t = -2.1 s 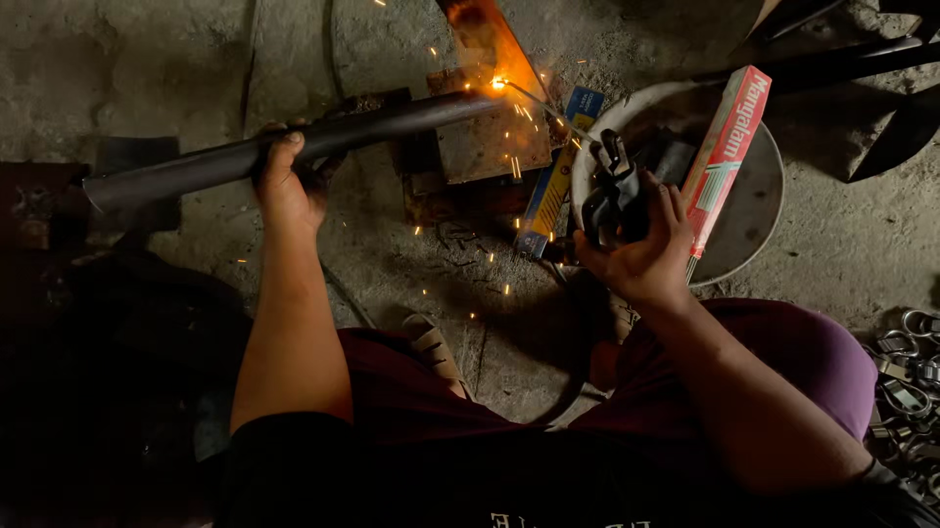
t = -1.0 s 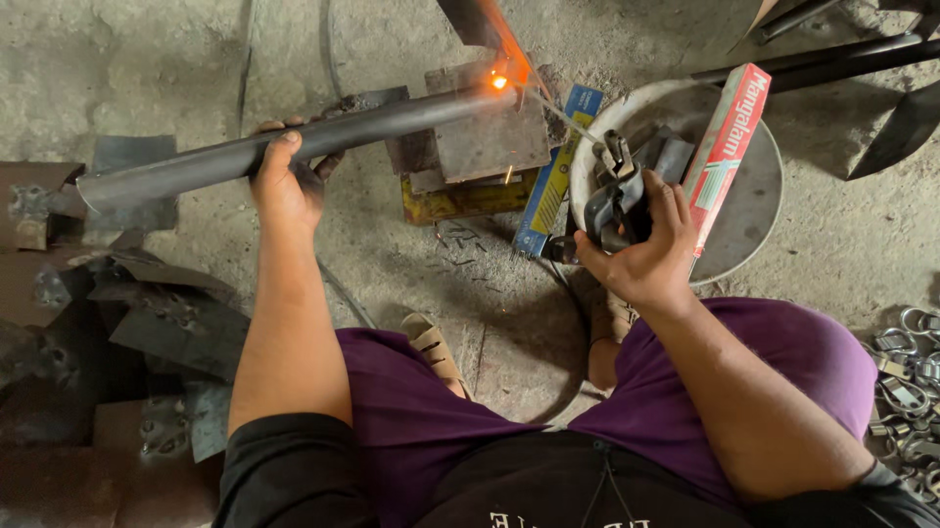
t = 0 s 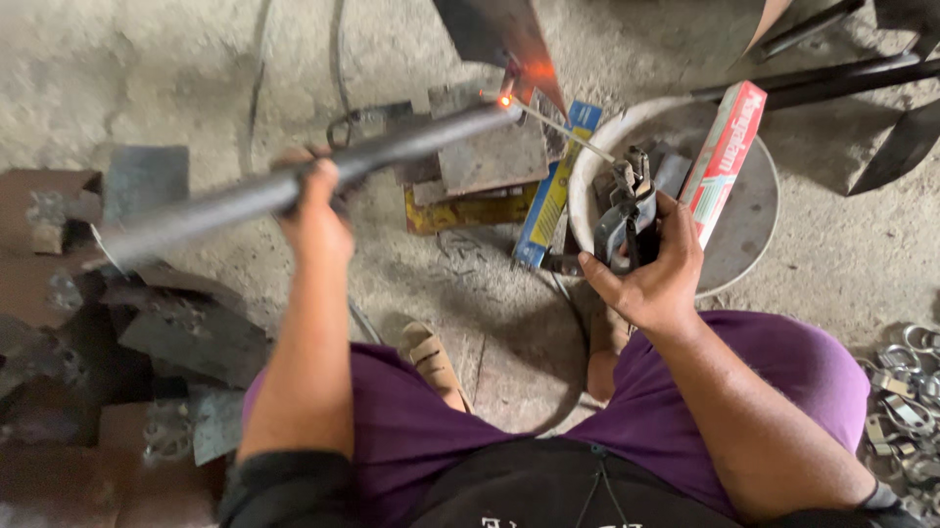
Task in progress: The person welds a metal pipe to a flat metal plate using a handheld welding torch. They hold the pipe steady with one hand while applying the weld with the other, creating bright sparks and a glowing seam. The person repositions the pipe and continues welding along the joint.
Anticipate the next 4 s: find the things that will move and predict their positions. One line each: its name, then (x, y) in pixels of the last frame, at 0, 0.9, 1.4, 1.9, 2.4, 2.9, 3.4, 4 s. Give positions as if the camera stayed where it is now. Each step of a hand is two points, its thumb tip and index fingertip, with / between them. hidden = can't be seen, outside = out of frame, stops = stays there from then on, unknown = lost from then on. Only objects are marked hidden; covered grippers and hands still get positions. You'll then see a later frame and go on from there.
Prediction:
black metal pipe with curved plate (hoe): (345, 166) (539, 244) stops
black welding electrode holder with rod: (636, 214) (675, 196) (656, 197) (662, 199) (655, 202) (652, 202) (658, 203) (642, 207)
left hand: (332, 170)/(307, 158) (558, 329)/(573, 319) stops
right hand: (589, 256)/(645, 196) (621, 239)/(684, 180) (607, 244)/(648, 195) (609, 240)/(655, 181) (604, 244)/(657, 189) (602, 248)/(656, 193) (608, 245)/(661, 190) (598, 251)/(657, 189)

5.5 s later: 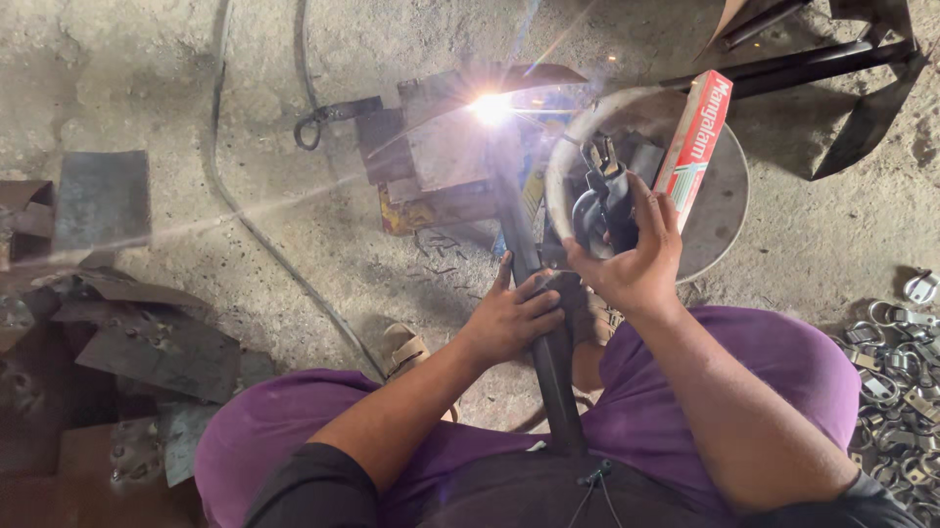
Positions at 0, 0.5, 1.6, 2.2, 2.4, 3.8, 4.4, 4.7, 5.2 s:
black welding electrode holder with rod: (614, 195) (625, 193) (629, 192) (642, 188) (629, 199) (571, 225) (606, 215) (627, 209) (624, 201)
right hand: (574, 240)/(630, 174) (581, 240)/(644, 174) (586, 239)/(649, 169) (596, 235)/(656, 181) (585, 243)/(640, 187) (579, 267)/(591, 211) (584, 263)/(613, 211) (586, 242)/(632, 193) (582, 244)/(622, 191)

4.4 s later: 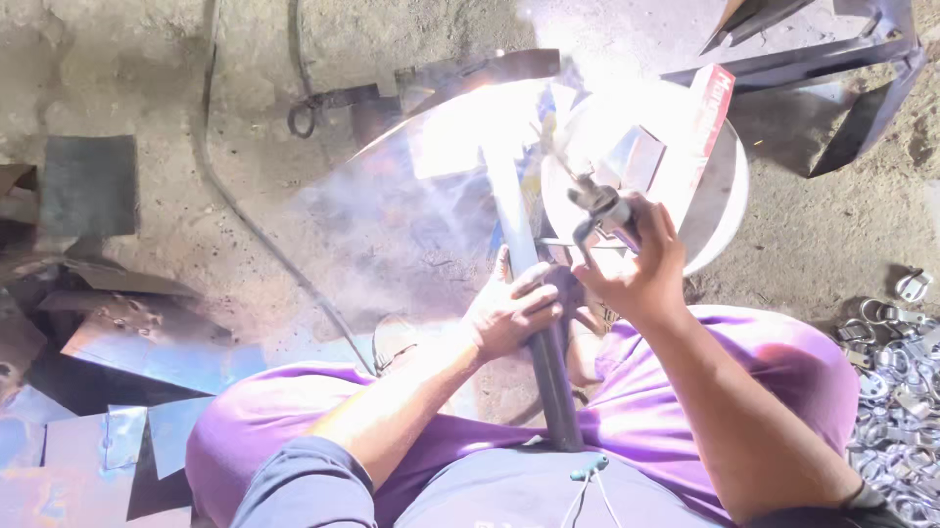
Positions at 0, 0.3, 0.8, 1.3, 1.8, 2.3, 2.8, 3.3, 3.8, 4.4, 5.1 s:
black metal pipe with curved plate (hoe): (519, 236) (517, 236) (518, 235) (519, 236) (519, 236) (518, 236) (519, 235) (520, 235) (518, 234) (462, 166) (466, 162)
black welding electrode holder with rod: (605, 210) (627, 204) (623, 196) (619, 195) (631, 190) (625, 195) (620, 193) (634, 191) (638, 191) (697, 185) (682, 180)
left hand: (533, 323)/(551, 312) (541, 325)/(556, 311) (539, 327)/(556, 311) (543, 320)/(555, 311) (543, 319)/(556, 311) (540, 321)/(557, 312) (541, 323)/(557, 312) (544, 328)/(559, 313) (538, 323)/(556, 311) (500, 257)/(507, 252) (506, 252)/(516, 249)
right hand: (581, 258)/(612, 206) (584, 236)/(631, 188) (580, 239)/(621, 186) (578, 242)/(616, 190) (582, 240)/(623, 191) (580, 243)/(621, 193) (581, 240)/(617, 191) (585, 237)/(620, 189) (586, 237)/(627, 194) (659, 205)/(678, 178) (644, 211)/(665, 178)

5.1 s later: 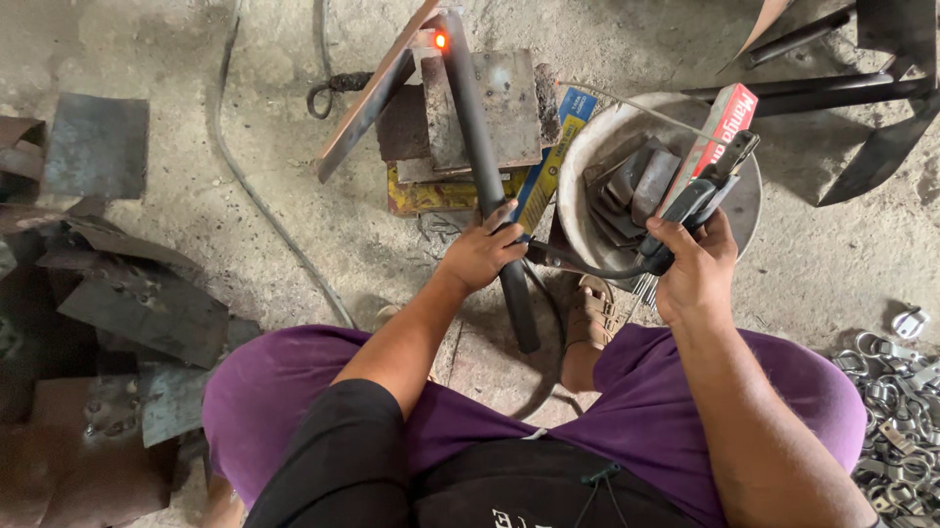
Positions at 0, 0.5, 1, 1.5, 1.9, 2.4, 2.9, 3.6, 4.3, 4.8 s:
black metal pipe with curved plate (hoe): (482, 158) (499, 141) (500, 135) (491, 138) (489, 132) (505, 137) stops
black welding electrode holder with rod: (698, 197) (706, 200) (720, 205) (767, 213) (812, 215) (850, 215) (902, 251) (912, 254) (867, 252) (858, 207)
thin gray welding rod: hidden hidden hidden hidden hidden hidden hidden hidden (572, 291) (612, 352)
left hand: (513, 253)/(523, 250) (540, 236)/(559, 235) (542, 222)/(561, 216) (520, 232)/(555, 209) (532, 258)/(561, 221) (588, 281)/(581, 269) (614, 286)/(604, 278) (600, 316)/(594, 310) (521, 358)/(523, 354) (531, 337)/(533, 312)
right hand: (657, 223)/(681, 193) (668, 219)/(688, 191) (684, 221)/(704, 194) (725, 226)/(748, 204) (747, 227)/(782, 214) (767, 245)/(822, 230) (888, 246)/(899, 219) (936, 259)/(881, 237) (870, 272)/(842, 235) (815, 223)/(843, 185)

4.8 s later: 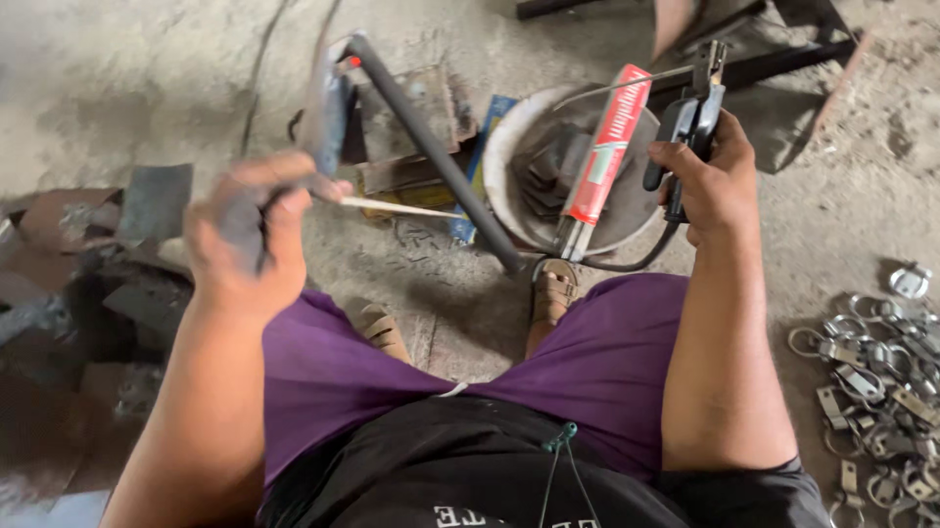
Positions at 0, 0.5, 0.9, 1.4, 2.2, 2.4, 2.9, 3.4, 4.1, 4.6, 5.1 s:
black welding electrode holder with rod: (696, 126) (613, 108) (558, 98) (479, 142) (474, 138) (468, 142) (466, 143) (457, 150) (459, 154) (455, 159) (462, 149)
thin gray welding rod: (385, 207) (465, 315) (413, 159) (431, 151) (438, 154) (440, 153) (437, 153) stops
left hand: (293, 179)/(299, 166) (456, 293)/(470, 304) (426, 179)/(428, 178) (441, 166)/(435, 163) (446, 169)/(440, 165) (450, 169)/(442, 164) (447, 168)/(440, 165) (449, 168)/(439, 164) (441, 171)/(436, 167) (445, 168)/(437, 166) (441, 175)/(434, 175)
right hand: (659, 145)/(686, 112) (580, 125)/(603, 103) (524, 150)/(555, 80) (487, 161)/(466, 113) (470, 160)/(470, 107) (467, 164)/(461, 118) (466, 174)/(465, 121) (458, 177)/(455, 131) (463, 180)/(456, 137) (462, 179)/(451, 137) (460, 174)/(460, 127)

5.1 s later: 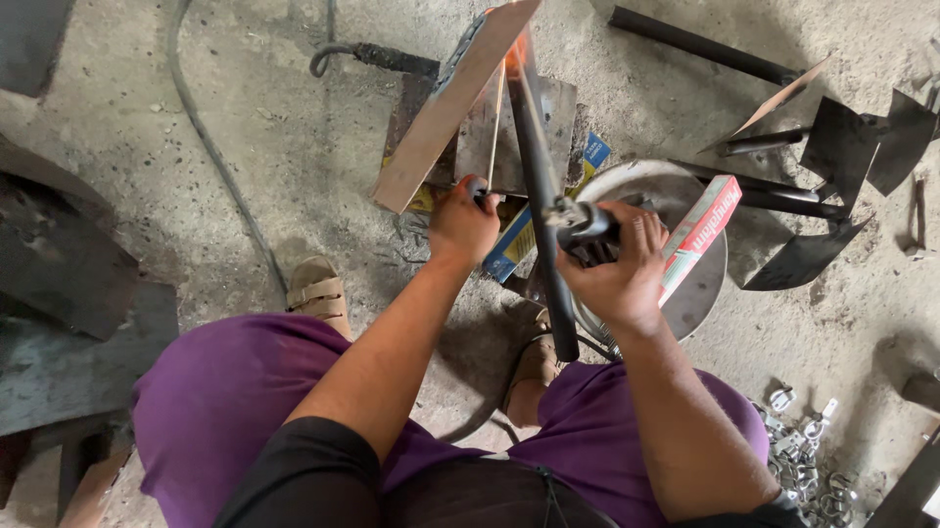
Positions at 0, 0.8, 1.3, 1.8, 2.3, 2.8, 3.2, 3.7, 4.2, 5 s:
black welding electrode holder with rod: (585, 224) (579, 221) (603, 220) (586, 218) (586, 218) (601, 220) (619, 214) (609, 214) (599, 214) (599, 211)
left hand: (495, 194)/(483, 187) (483, 192)/(472, 187) (484, 183)/(473, 179) (484, 184)/(475, 180) (481, 191)/(475, 183) (480, 183)/(472, 175) stops
right hand: (563, 244)/(602, 206) (562, 242)/(592, 205) (572, 238)/(619, 204) (562, 242)/(598, 203) (558, 242)/(597, 206) (569, 238)/(619, 200) (575, 233)/(633, 190) (567, 235)/(616, 195) (562, 235)/(611, 192) (561, 232)/(602, 194)

